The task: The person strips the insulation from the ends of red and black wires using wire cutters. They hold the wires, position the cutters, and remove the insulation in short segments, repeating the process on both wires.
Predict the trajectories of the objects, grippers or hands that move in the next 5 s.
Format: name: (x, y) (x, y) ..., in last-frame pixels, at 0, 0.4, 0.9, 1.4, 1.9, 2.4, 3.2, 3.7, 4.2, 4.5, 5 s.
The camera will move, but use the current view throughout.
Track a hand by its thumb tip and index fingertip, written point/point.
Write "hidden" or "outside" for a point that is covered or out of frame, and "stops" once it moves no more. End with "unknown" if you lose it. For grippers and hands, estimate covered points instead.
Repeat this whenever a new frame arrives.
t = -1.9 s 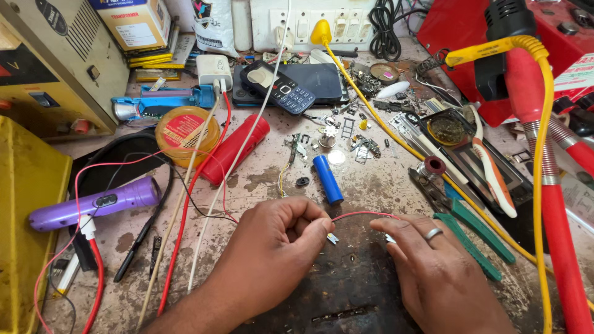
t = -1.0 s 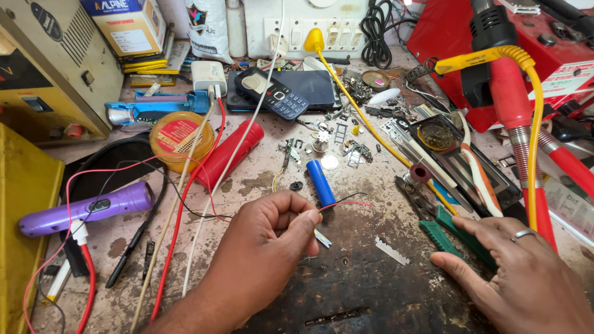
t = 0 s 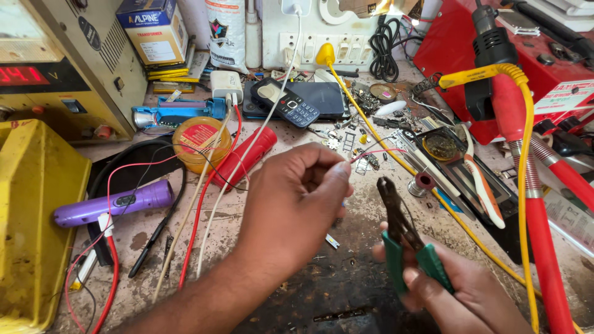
green-handled wire cutters: (406, 241) (384, 225) (383, 223) (385, 213) (386, 228) (389, 235) (401, 240) (397, 235) (395, 231) (397, 228) (427, 220)
thin red and black wires: (353, 162) (349, 170) (358, 182) (359, 188) (358, 197) (369, 186) (383, 195) (384, 194) (379, 193) (379, 193) (360, 215)
left hand: (345, 171)/(349, 179) (344, 176)/(350, 184) (346, 192)/(349, 198) (346, 196)/(354, 199) (348, 208)/(335, 184) (345, 224)/(378, 201) (351, 238)/(391, 210) (351, 240)/(396, 208) (354, 235)/(396, 202) (350, 235)/(391, 202) (346, 228)/(382, 192)
right hand: (411, 275)/(395, 244) (389, 256)/(386, 188) (390, 257)/(382, 185) (405, 259)/(392, 189) (412, 267)/(385, 200) (421, 278)/(388, 208) (411, 270)/(397, 215) (425, 259)/(397, 206) (441, 263)/(407, 204) (433, 270)/(408, 201) (468, 267)/(444, 206)

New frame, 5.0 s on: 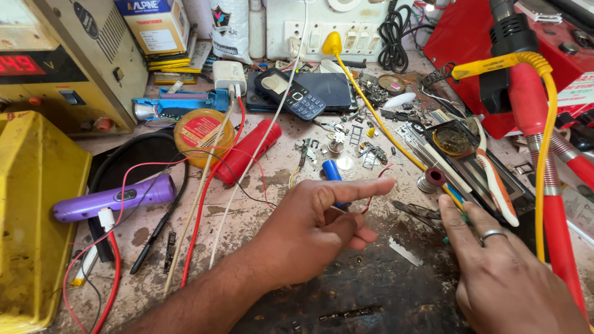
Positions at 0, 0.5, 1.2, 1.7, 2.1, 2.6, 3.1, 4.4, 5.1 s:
green-handled wire cutters: (436, 214) (452, 225) (452, 225) (452, 225) (452, 225) (452, 225) (452, 225) (438, 228) (396, 238)
thin red and black wires: (366, 209) (367, 229) (388, 262) (379, 257) (364, 237) (346, 228) (344, 217) (346, 218) (365, 237)
small razor blade: (405, 251) (405, 251) (396, 248) (389, 245) (385, 249) (394, 253) (373, 256) hidden hidden
left hand: (351, 223)/(389, 185) (349, 235)/(361, 189) (374, 263)/(387, 229) (368, 257)/(369, 224) (353, 241)/(346, 236) (336, 230)/(331, 227) (334, 219)/(326, 224) (336, 220)/(330, 226) (357, 240)/(349, 241)
right hand: (476, 261)/(452, 200) (416, 285)/(419, 247) (413, 293)/(419, 286) (383, 262)/(386, 246) (388, 242)/(379, 232) (418, 265)/(389, 237) (393, 286)/(378, 263) (449, 220)/(447, 204) (416, 253)/(414, 224)

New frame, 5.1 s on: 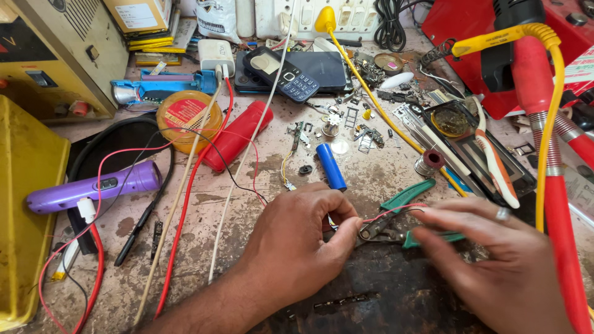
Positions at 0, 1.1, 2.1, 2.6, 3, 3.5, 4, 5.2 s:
green-handled wire cutters: (397, 221) (383, 214) (373, 195) stops
thin red and black wires: (365, 221) (349, 207) (346, 213) (348, 212) (348, 212) (350, 212) (353, 213) (348, 213)
left hand: (356, 224)/(348, 225) (340, 210)/(332, 208) (336, 229)/(326, 223) (338, 226)/(326, 221) (340, 224)/(331, 217) (342, 223)/(333, 218) (342, 221)/(329, 217) (341, 216)/(334, 216)
right hand: (417, 236)/(416, 207) (384, 200)/(376, 184) (363, 233)/(367, 218) (359, 234)/(363, 218) (357, 231)/(361, 214) (359, 230)/(364, 217) (361, 234)/(364, 221) (358, 237)/(362, 219)

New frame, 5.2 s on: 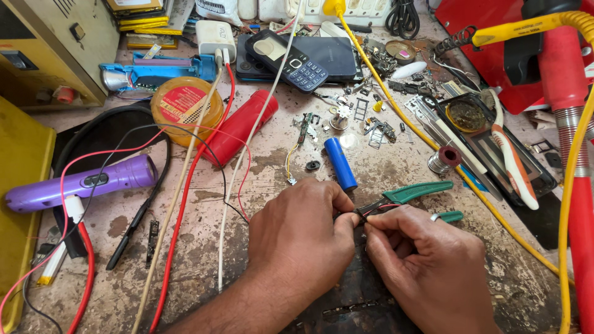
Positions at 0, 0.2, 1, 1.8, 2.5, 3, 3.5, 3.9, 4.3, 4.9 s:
left hand: (357, 216)/(348, 215) (352, 220)/(345, 215) (354, 219)/(342, 216) (357, 224)/(348, 220) (341, 219)/(355, 208) (344, 235)/(379, 211) (351, 239)/(380, 217) (347, 239)/(368, 216) stops
right hand: (373, 238)/(377, 219) (370, 233)/(374, 216) (363, 229)/(371, 217) (370, 233)/(375, 222) (367, 231)/(372, 218) (371, 234)/(376, 224) (373, 238)/(377, 221) (387, 238)/(385, 223) (387, 238)/(390, 215) (378, 231)/(380, 216)

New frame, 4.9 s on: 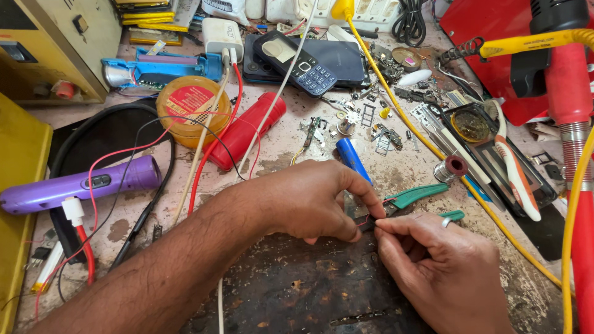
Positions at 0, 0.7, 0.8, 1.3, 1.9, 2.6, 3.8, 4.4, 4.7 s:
left hand: (356, 244)/(375, 224) (364, 237)/(372, 217) stops

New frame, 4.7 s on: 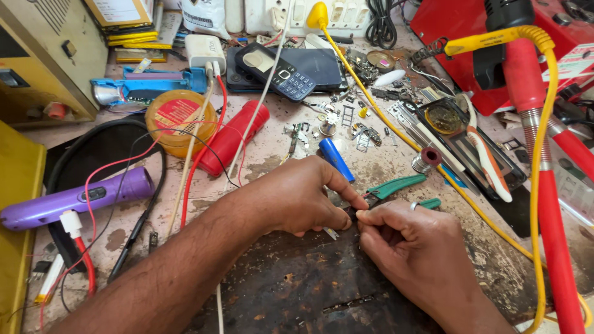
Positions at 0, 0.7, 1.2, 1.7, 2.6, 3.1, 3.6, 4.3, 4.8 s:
thin red and black wires: (353, 210) (349, 208) (350, 208) (347, 205) (355, 187) (364, 186) (350, 181) (367, 202) (391, 197)
left hand: (346, 228)/(359, 212) (346, 227)/(356, 210) (347, 230)/(362, 212) (348, 228)/(363, 211) (353, 210)/(350, 179) (361, 209)/(351, 203) (384, 202)/(384, 206) (361, 192)/(349, 199) (375, 206)/(378, 201)
right hand: (364, 230)/(367, 216) (360, 227)/(360, 209) (367, 231)/(369, 215) (392, 236)/(381, 219) (390, 225)/(389, 212) (400, 205)/(389, 195) (400, 204)/(391, 198) (380, 219)/(386, 213) (407, 185)/(410, 186)

